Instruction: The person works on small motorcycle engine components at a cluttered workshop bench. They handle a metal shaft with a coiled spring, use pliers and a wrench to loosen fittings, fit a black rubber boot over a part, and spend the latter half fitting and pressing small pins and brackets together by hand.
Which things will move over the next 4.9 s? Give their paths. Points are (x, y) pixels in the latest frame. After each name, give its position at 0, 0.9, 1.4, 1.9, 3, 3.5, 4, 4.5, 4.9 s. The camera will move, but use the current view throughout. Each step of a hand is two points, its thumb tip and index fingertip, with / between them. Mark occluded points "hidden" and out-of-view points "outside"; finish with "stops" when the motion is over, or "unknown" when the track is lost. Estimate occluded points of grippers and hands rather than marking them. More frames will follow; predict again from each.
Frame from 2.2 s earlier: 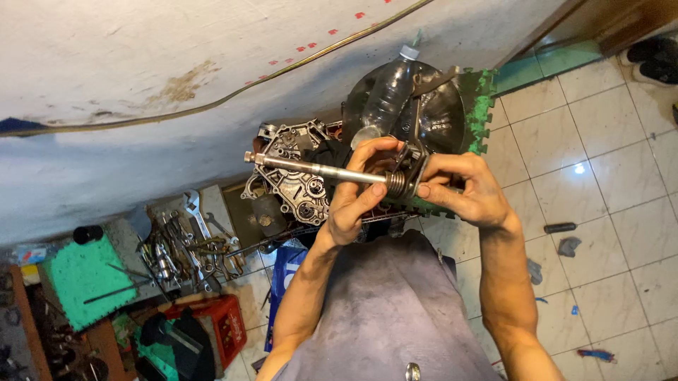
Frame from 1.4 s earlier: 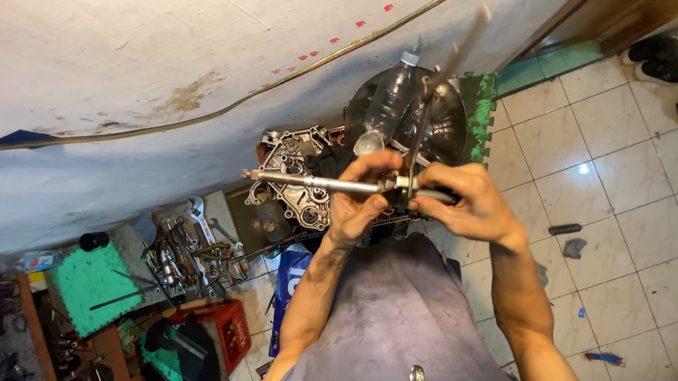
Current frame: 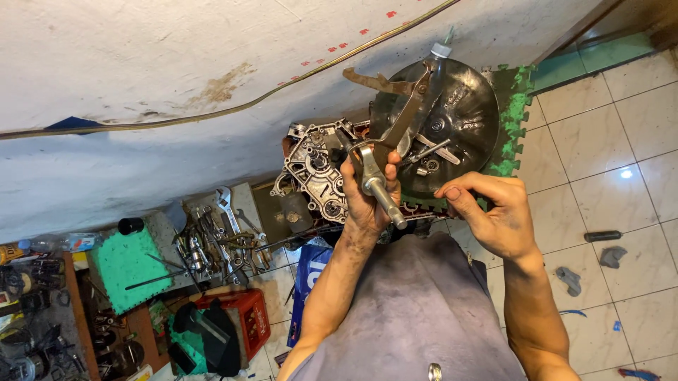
long steel shaft: (381, 195) (353, 163) (427, 216) (418, 213) (366, 155) (345, 147) (348, 147) (414, 236) (290, 170)
gear shift arm with coiled spring: (394, 132) (408, 120) (410, 131) (410, 130) (422, 169) (413, 165) (414, 171) (294, 137) (304, 189)
left hand: (343, 160)/(377, 147) (394, 154)/(394, 139) (440, 170)/(411, 142) (438, 175)/(418, 125) (370, 133)/(398, 149) (350, 147)/(370, 151) (354, 142)/(372, 147) (224, 136)/(252, 132) (272, 179)/(287, 166)
right hand: (447, 187)/(442, 194) (491, 152)/(480, 162) (436, 155)/(432, 134) (437, 153)/(432, 135) (404, 194)/(412, 170) (386, 194)/(397, 178) (390, 200)/(396, 186) (445, 259)/(450, 253) (323, 217)/(316, 184)

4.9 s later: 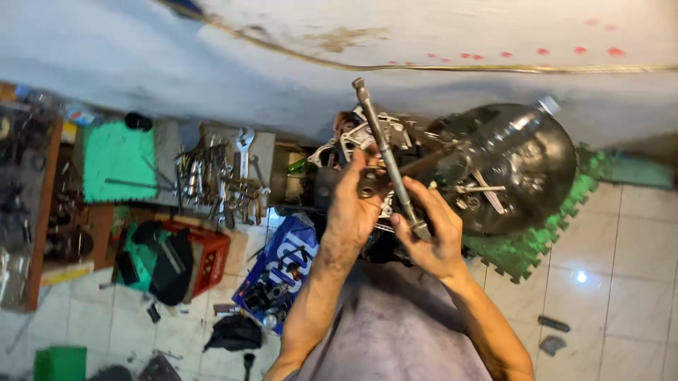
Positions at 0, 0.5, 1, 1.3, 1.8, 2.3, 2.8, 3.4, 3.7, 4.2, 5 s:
long steel shaft: (388, 157) (314, 145) (265, 150) (198, 185) (236, 152) (403, 184) (385, 238) (382, 228) (394, 238) (387, 201) (366, 161)
gear shift arm with coiled spring: (379, 178) (324, 185) (236, 185) (202, 223) (187, 182) (324, 133) (404, 159) (401, 173) (404, 181) (380, 158) (302, 158)
left hand: (354, 154)/(373, 149) (302, 167)/(316, 162) (259, 191)/(238, 191) (203, 211)/(200, 206) (187, 183)/(192, 169) (343, 148)/(343, 144) (388, 164)/(405, 175) (384, 200)/(403, 167) (391, 209)/(406, 176) (385, 186)/(382, 168) (313, 163)/(318, 160)
right hand: (396, 214)/(410, 181) (342, 198)/(335, 164) (289, 183)/(278, 157) (216, 210)/(198, 189) (241, 195)/(235, 166) (366, 188)/(376, 173) (403, 203)/(420, 177) (399, 199)/(413, 179) (404, 209)/(414, 190) (391, 190)/(409, 169) (367, 200)/(375, 165)

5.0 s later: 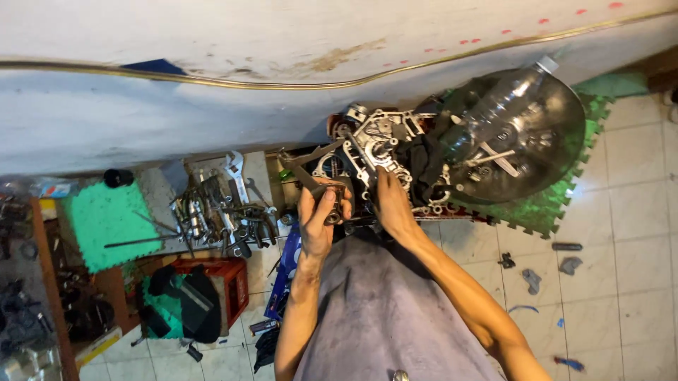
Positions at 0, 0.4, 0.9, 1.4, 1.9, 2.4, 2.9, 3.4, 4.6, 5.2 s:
gear shift arm with coiled spring: (316, 188) (350, 188) (355, 190) (273, 206) (250, 235) (236, 248) (274, 208) (340, 194) (427, 204) (424, 203)
left hand: (328, 191)/(331, 184) (364, 189)/(364, 187) (368, 189)/(375, 188) (287, 194)/(293, 193) (273, 228)/(272, 226) (253, 246)/(253, 245) (293, 198)/(297, 213) (365, 190)/(364, 206) (448, 201)/(445, 216) (446, 195)/(445, 210)
right hand: (381, 201)/(380, 164) (380, 187)/(382, 164) (514, 170)/(512, 165) (416, 187)/(414, 181) (273, 231)/(264, 224) (249, 257)/(238, 245) (367, 257)/(360, 253) (435, 217)/(436, 209) (538, 187)/(526, 183) (520, 196)/(515, 189)

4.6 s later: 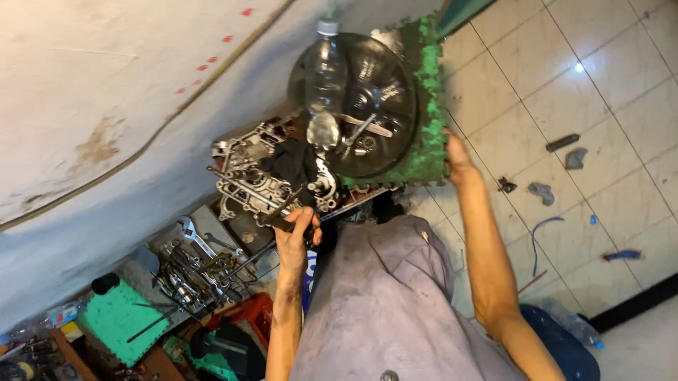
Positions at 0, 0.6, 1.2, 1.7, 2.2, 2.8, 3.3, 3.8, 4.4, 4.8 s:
gear shift arm with coiled spring: (288, 222) (282, 224) (268, 244) (292, 240) (243, 260) (239, 271) (235, 262) (196, 325) (191, 368) (164, 330)
black rag: (291, 162) (291, 162) (291, 162) (291, 162) (291, 162) (275, 114) (256, 173) (274, 180) stops
left hand: (308, 209)/(316, 223) (301, 206)/(311, 218) (280, 225)/(291, 235) (309, 222)/(318, 233) (253, 241)/(267, 248) (249, 252)/(264, 260) (246, 258)/(244, 253) (189, 319)/(195, 313) (190, 357)/(196, 352) (161, 322)/(167, 317)
right hand: (442, 129)/(431, 129) (430, 146)/(424, 141) (424, 104)/(438, 80) (348, 84)/(312, 82) (348, 109)/(315, 91) (290, 108)/(273, 95) (234, 172)/(216, 164) (180, 295)/(172, 293) (219, 282)/(212, 271) (235, 266)/(228, 256)

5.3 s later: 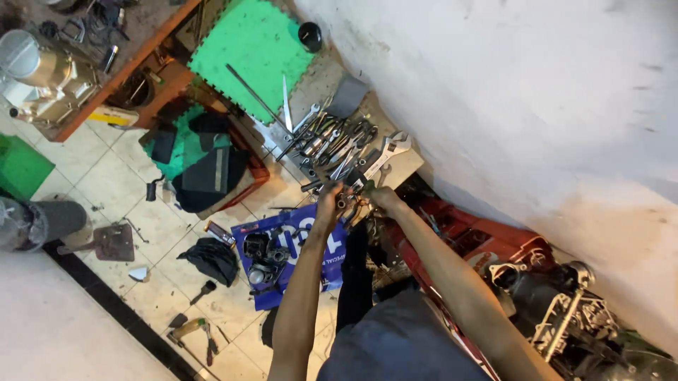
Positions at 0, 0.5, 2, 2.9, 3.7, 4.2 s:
gear shift arm with coiled spring: (331, 188) (452, 259) outside outside outside outside
yellow-handled pliers: (360, 193) (519, 339) outside outside outside outside
left hand: (339, 183)/(342, 183) (455, 259)/(473, 260) outside outside outside outside
right hand: (363, 195)/(369, 200) outside/(514, 368) outside outside outside outside

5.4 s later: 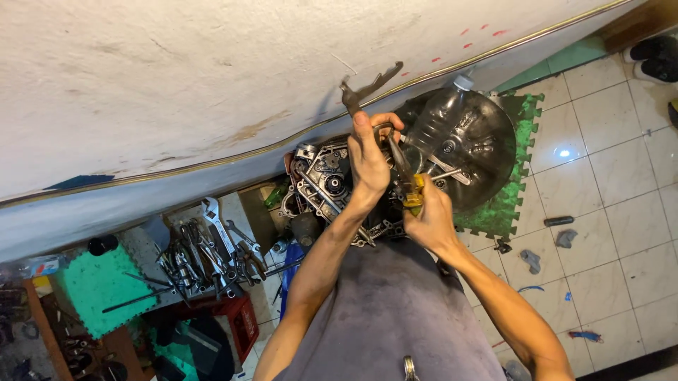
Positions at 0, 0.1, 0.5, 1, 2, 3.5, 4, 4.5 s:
gear shift arm with coiled spring: (362, 116) (361, 115) (378, 132) (403, 160) (254, 238) (344, 223) (318, 205) (324, 199)
yellow-handled pliers: (409, 182) (413, 181) (467, 173) (437, 181) (323, 219) hidden hidden hidden
left hand: (354, 117)/(398, 127) (356, 115)/(398, 130) (367, 132)/(403, 155) (413, 159)/(420, 151) (260, 235)/(274, 223) (367, 231)/(370, 229) (325, 206)/(339, 199) (322, 196)/(340, 189)
right hand: (409, 208)/(410, 182) (418, 206)/(420, 176) (431, 185)/(440, 177) (409, 187)/(422, 169) (326, 239)/(339, 218) (417, 244)/(417, 228) (406, 185)/(406, 180) (389, 174)/(389, 166)

